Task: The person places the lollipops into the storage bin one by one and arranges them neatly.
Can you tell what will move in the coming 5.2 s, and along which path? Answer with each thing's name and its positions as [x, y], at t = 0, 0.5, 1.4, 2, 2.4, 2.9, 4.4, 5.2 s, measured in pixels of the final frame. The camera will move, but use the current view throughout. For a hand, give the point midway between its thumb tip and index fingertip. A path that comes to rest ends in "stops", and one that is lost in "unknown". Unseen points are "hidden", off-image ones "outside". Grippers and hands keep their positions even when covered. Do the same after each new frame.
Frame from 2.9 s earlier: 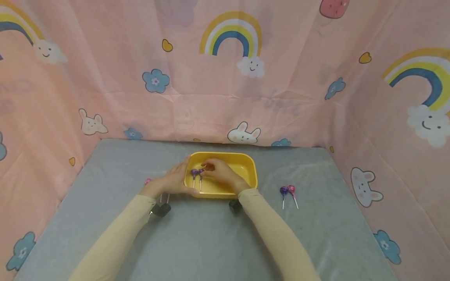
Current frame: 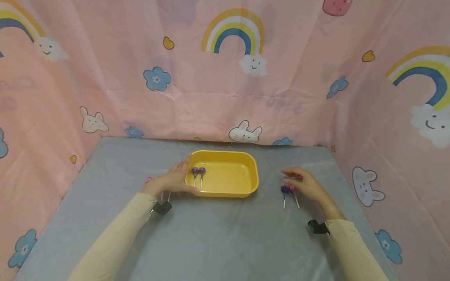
purple lollipop: [285, 193] [285, 193] [284, 193] [285, 193] [284, 192] [284, 190] [279, 176] [268, 168]
right hand: [288, 174] [290, 183] [289, 187] [289, 187] [289, 187] [289, 184] [285, 171] [273, 163]

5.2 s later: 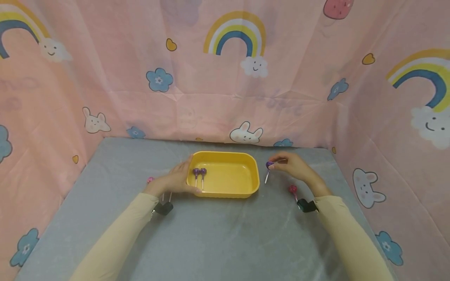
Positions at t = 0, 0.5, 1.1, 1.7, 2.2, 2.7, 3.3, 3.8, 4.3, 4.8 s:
purple lollipop: [269, 169] [259, 167] [249, 164] [237, 162] [228, 162] [219, 163] [214, 165] [212, 165] [211, 172] [211, 174]
right hand: [274, 163] [265, 161] [254, 160] [242, 158] [233, 159] [224, 160] [219, 162] [217, 162] [216, 169] [215, 170]

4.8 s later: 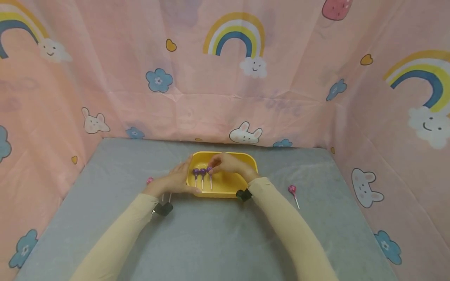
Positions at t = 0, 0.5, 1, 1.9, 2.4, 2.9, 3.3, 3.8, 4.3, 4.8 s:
right hand: [215, 170] [215, 171] [215, 172] [215, 171] [215, 171] [215, 171] [215, 170] [216, 170] [217, 169] [226, 164]

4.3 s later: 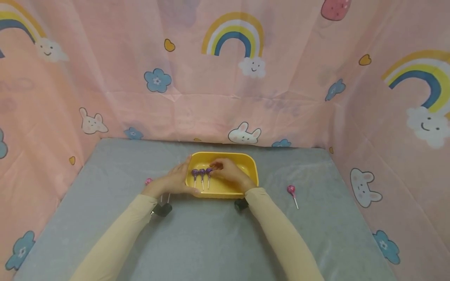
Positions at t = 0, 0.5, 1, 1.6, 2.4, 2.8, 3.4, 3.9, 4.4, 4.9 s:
right hand: [216, 170] [225, 164] [248, 157] [282, 164] [295, 182] stops

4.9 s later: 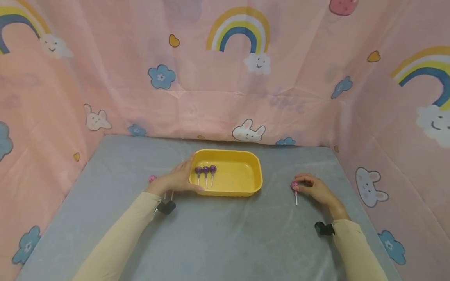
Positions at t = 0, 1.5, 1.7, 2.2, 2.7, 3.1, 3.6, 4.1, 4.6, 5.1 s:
pink lollipop: [295, 189] [284, 180] [278, 174] [263, 167] [247, 166] [238, 166] [232, 166] [227, 167] [222, 169] [220, 169]
right hand: [299, 184] [288, 174] [282, 169] [267, 162] [250, 161] [242, 161] [236, 161] [231, 163] [227, 164] [226, 165]

